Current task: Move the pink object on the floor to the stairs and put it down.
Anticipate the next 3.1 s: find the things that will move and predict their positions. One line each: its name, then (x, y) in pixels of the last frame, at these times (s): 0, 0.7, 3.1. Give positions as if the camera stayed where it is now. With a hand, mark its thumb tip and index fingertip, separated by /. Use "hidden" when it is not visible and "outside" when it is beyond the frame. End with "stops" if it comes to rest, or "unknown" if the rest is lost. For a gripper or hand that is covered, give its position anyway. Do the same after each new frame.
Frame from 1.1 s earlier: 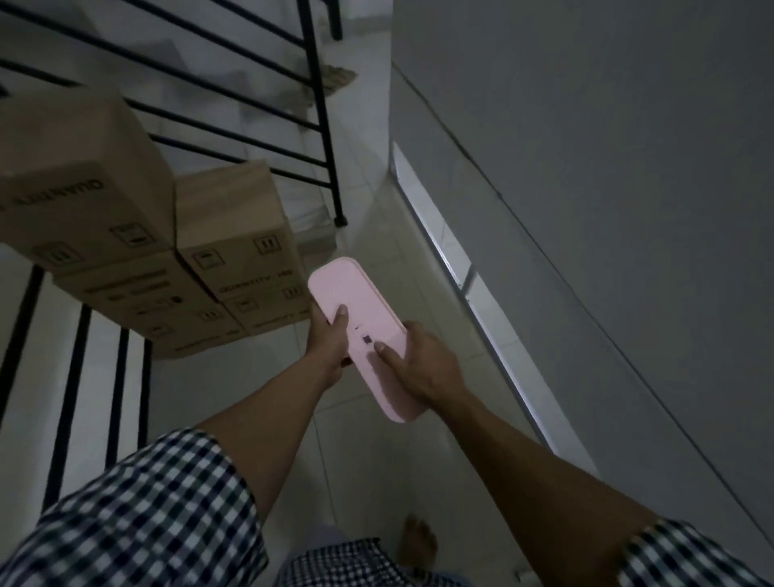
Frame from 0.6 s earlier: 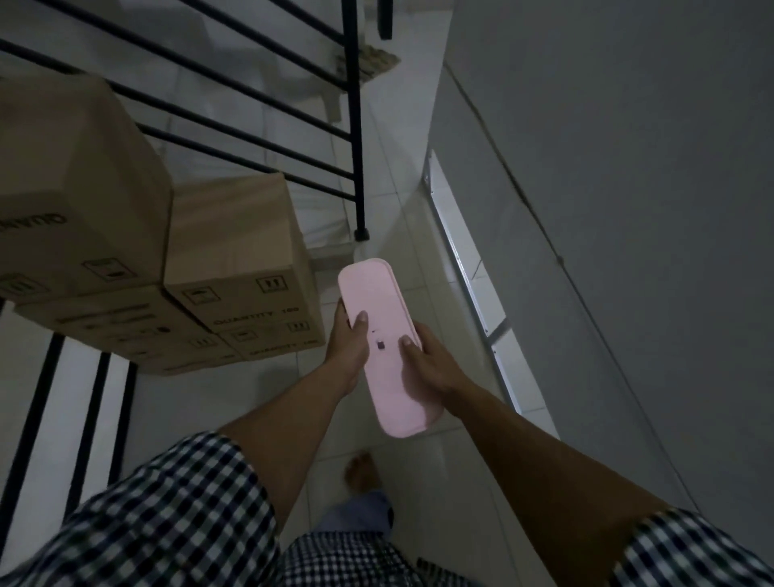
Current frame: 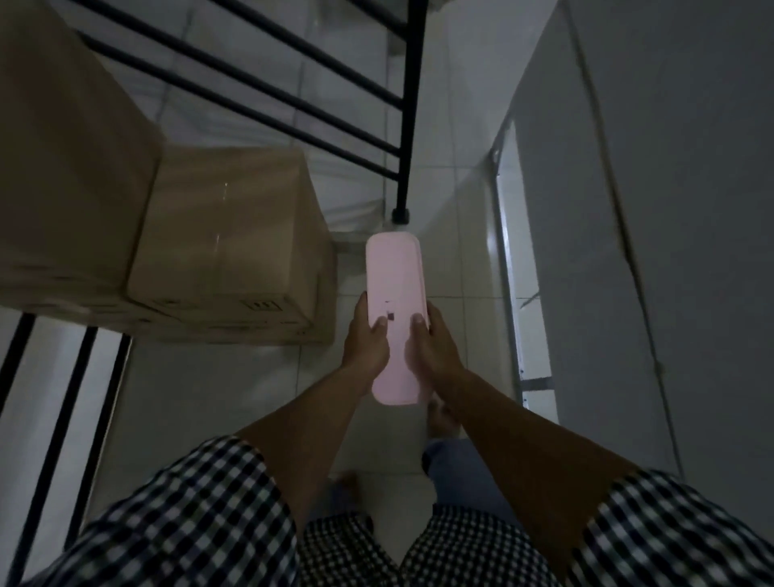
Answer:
pink oblong case: (397, 317) (375, 324) (350, 291)
left hand: (380, 313)/(375, 291) (366, 323)/(357, 312) (345, 312)/(334, 317)
right hand: (414, 312)/(418, 303) (380, 324)/(387, 314) (357, 300)/(369, 279)

